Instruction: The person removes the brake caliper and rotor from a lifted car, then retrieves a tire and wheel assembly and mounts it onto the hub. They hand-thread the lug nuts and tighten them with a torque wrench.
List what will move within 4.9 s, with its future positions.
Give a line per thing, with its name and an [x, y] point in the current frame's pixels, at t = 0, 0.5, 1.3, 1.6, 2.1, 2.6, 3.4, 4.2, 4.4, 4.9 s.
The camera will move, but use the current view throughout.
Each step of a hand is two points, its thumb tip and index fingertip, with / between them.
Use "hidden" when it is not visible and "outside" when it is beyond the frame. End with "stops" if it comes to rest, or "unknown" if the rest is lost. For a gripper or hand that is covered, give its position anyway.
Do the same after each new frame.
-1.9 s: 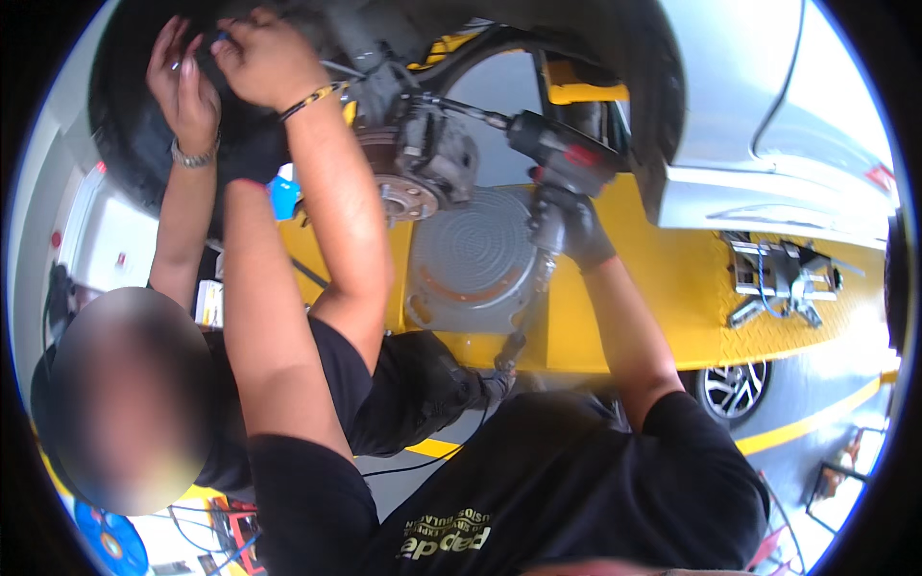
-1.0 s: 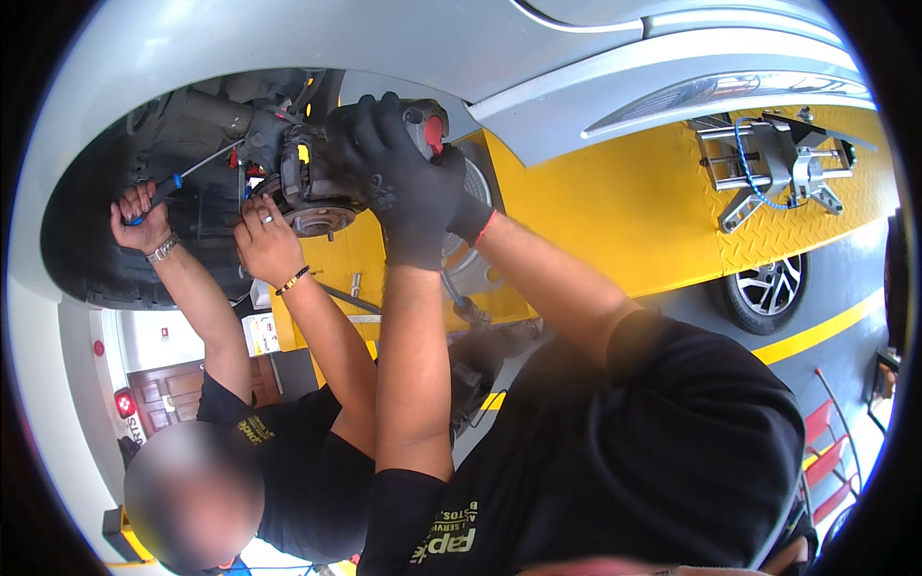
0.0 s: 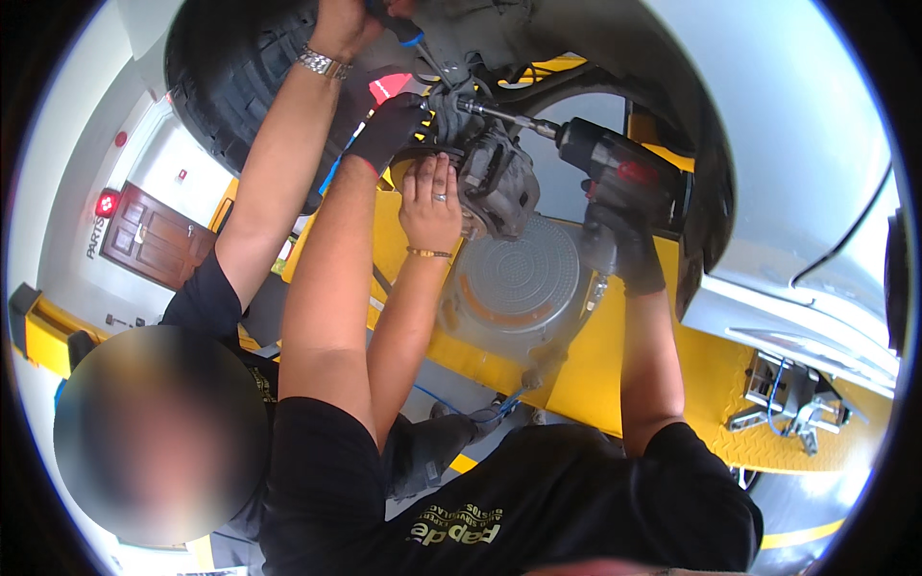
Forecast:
black pneumatic impact wrench: [619, 167] [622, 144] [631, 146] [626, 144] [631, 145] [635, 148] stops
left hand: [424, 120]/[427, 111] [428, 126]/[423, 123] [426, 117]/[420, 111] [426, 132]/[421, 130] stops
right hand: [595, 210]/[587, 188] [607, 177]/[595, 174] [608, 204]/[597, 181] [612, 193]/[594, 183] [609, 210]/[602, 197] [607, 215]/[601, 191] [635, 177]/[613, 179] [628, 183]/[616, 180] [625, 183]/[613, 174] [623, 189]/[612, 177]

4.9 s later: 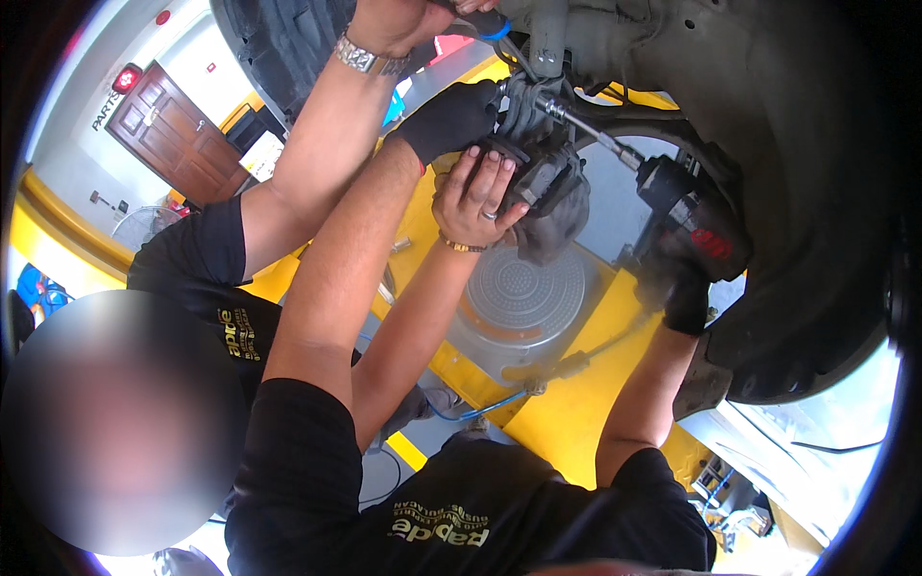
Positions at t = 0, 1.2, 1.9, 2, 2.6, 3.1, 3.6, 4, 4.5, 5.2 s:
black pneumatic impact wrench: [693, 220] [684, 243] [681, 253] [679, 259] [689, 252] [685, 264] [689, 257] [687, 256] stops
chrome socket extension bar: [599, 137] [607, 175] [609, 180] [606, 182] [611, 176] stops
left hand: [496, 114]/[491, 103] [479, 112]/[475, 111] [478, 118]/[473, 118] [475, 119]/[470, 118] [478, 123]/[475, 118] [482, 122]/[464, 119] [487, 118]/[487, 112] [495, 116]/[489, 116] [495, 120]/[491, 114] [502, 118]/[496, 112]
right hand: [664, 251]/[656, 233] [666, 285]/[641, 252] [662, 298]/[644, 260] [652, 299]/[642, 260] [669, 293]/[660, 255] [670, 304]/[660, 266] [663, 303]/[651, 264] [656, 295]/[652, 258] [654, 301]/[646, 261] [656, 294]/[647, 262]

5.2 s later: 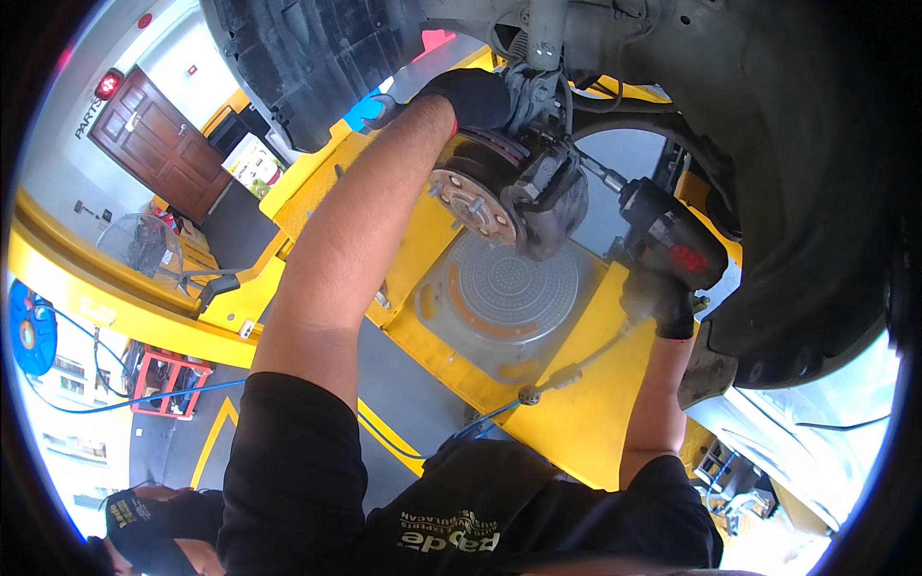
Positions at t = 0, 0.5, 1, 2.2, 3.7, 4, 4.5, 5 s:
black pneumatic impact wrench: [671, 238] [672, 238] [676, 241] [670, 240] [633, 455] [629, 473] [641, 463] [663, 438]
chrome socket extension bar: [599, 170] [600, 171] [605, 170] [600, 171] [651, 381] [644, 406] [576, 309] [436, 458]
short chrome socket: hidden hidden hidden hidden [653, 347] [647, 375] [568, 276] [443, 448]
silver combination wrench: [389, 111] [390, 111] [393, 110] [380, 108] [602, 378] [622, 393] [598, 400] [598, 400]
left hand: [495, 113]/[488, 109] [491, 107]/[487, 106] [498, 107]/[493, 102] [484, 99]/[484, 98] [598, 384]/[595, 380] [630, 388]/[625, 380] [589, 290]/[590, 300] [448, 471]/[440, 468]
right hand: [644, 280]/[633, 251] [648, 273]/[636, 252] [648, 268]/[639, 250] [641, 274]/[631, 245] [589, 444]/[613, 427] [594, 468]/[610, 450] [598, 465]/[616, 445] [643, 425]/[636, 423]

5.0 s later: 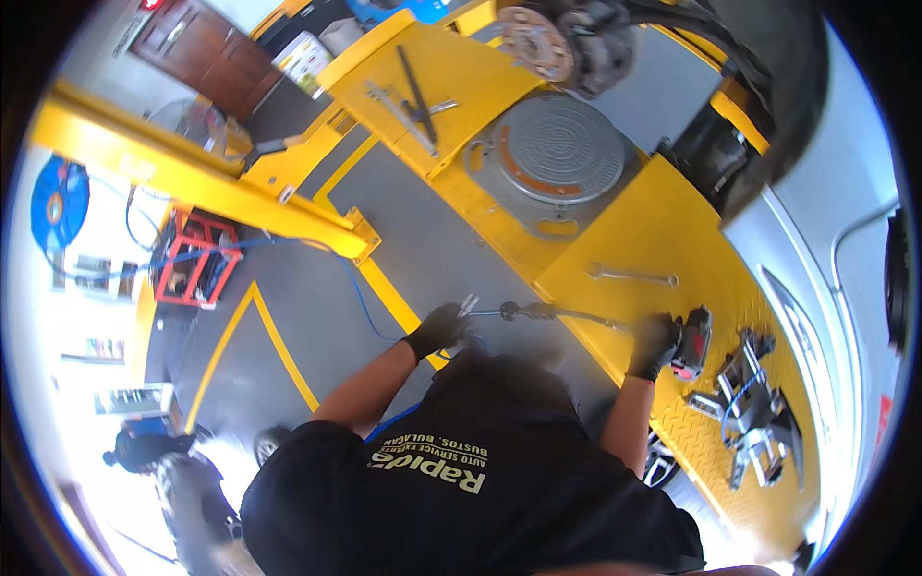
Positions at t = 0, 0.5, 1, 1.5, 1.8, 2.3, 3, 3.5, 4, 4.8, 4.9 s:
black pneumatic impact wrench: [690, 343] [720, 317] hidden hidden hidden hidden hidden hidden hidden hidden hidden
chrome socket extension bar: [464, 308] [394, 346] [293, 379] [282, 366] [283, 370] [251, 357] [223, 343] [217, 377] [169, 319] [160, 271] [159, 272]
short chrome socket: [473, 298] [394, 331] [287, 369] [277, 357] [277, 363] [248, 350] [221, 337] [216, 375] [169, 316] [160, 268] [159, 269]
left hand: [473, 323]/[466, 320] [401, 354]/[402, 354] [298, 380]/[304, 383] [285, 372]/[291, 374] [284, 366]/[291, 371] [302, 419]/[306, 419] [222, 342]/[226, 345] [219, 365]/[221, 372] [171, 316]/[172, 320] [161, 273]/[163, 272] [160, 275]/[161, 272]
right hand: [672, 322]/[666, 318] [684, 308]/[676, 311] [565, 310]/[574, 307] [388, 266]/[391, 261] [270, 294]/[259, 285] [265, 247]/[266, 229] [287, 240]/[305, 243] [198, 252]/[202, 249] [158, 262]/[160, 259] [164, 258]/[162, 253] [165, 258]/[163, 254]

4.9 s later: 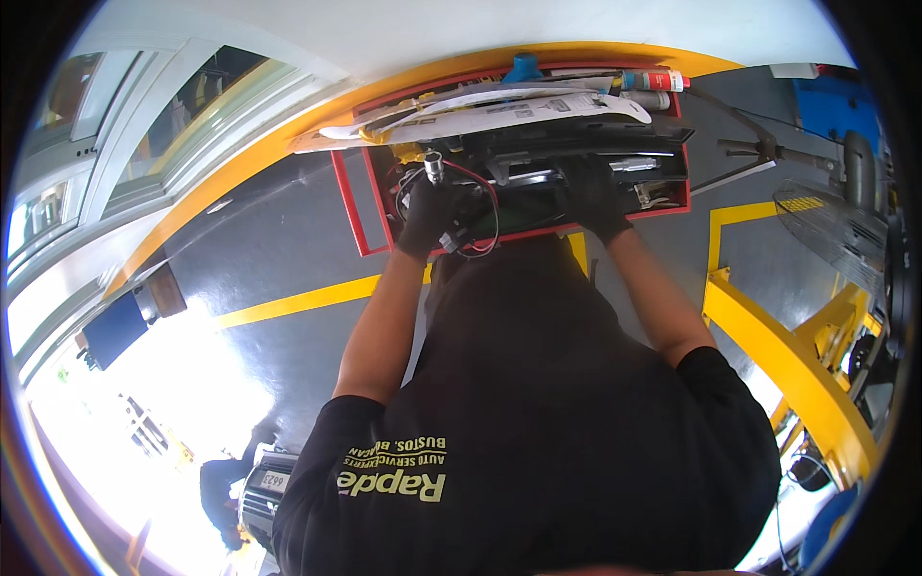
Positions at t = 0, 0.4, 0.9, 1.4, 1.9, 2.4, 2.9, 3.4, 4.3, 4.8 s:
chrome socket extension bar: [435, 176] [429, 181] [444, 180] [715, 326] [754, 512] [751, 515] [720, 504] [734, 508] [784, 493] [787, 472]
short chrome socket: [434, 160] [433, 166] [458, 163] [733, 251] [783, 473] [770, 488] [729, 490] [741, 494] [790, 479] hidden
long chrome torque wrench: [579, 171] [593, 170] [660, 257] [682, 428] [704, 499] [705, 476] [689, 486] [707, 495] [770, 483] [773, 464]
left hand: [452, 198]/[461, 188] [455, 193]/[460, 188] [464, 184]/[464, 191] [737, 257]/[733, 278] [781, 471]/[773, 482] [761, 491]/[755, 493] [721, 495]/[720, 491] [738, 496]/[734, 497] [790, 479]/[786, 482] [800, 460]/[796, 461]
right hand: [563, 187]/[555, 160] [565, 172]/[550, 161] [646, 260]/[650, 243] [675, 442]/[671, 411] [711, 516]/[720, 495] [720, 480]/[726, 476] [704, 483]/[705, 485] [719, 494]/[720, 493] [776, 484]/[778, 483] [782, 467]/[782, 463]

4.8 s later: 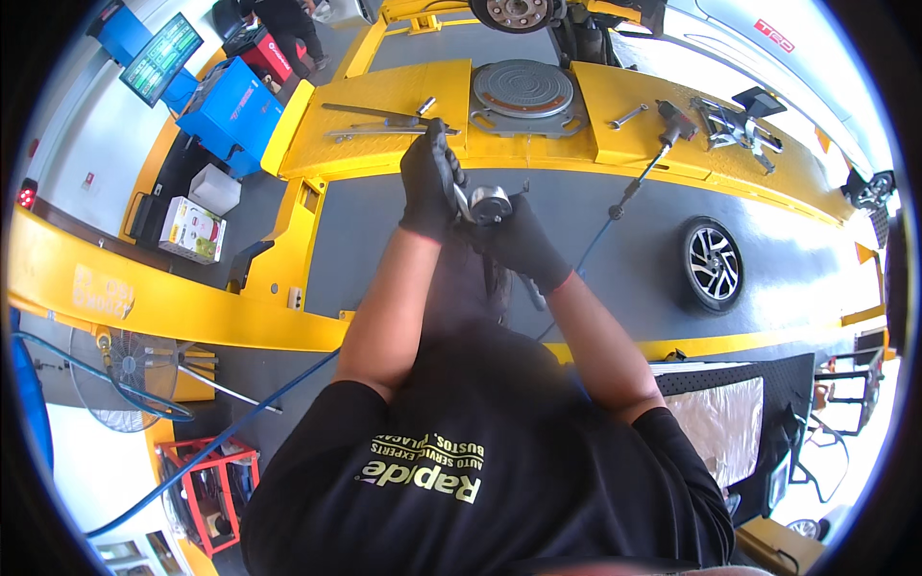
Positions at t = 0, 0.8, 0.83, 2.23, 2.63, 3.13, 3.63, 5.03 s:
chrome socket extension bar: [458, 193] [415, 77] [417, 74] [418, 92] stops
long chrome torque wrench: [511, 248] [494, 117] [497, 110] [501, 55] [518, 64] [517, 62] [527, 68] outside
left hand: [437, 123]/[444, 144] [432, 88]/[431, 91] [432, 86]/[430, 91] [491, 33]/[502, 35] [499, 44]/[505, 45] [488, 57]/[504, 53] [487, 63]/[495, 58] outside
right hand: [460, 232]/[475, 219] [471, 121]/[487, 96] [477, 117]/[493, 91] [485, 53]/[490, 51] [485, 63]/[499, 63] [486, 64]/[492, 56] [486, 78]/[492, 61] outside

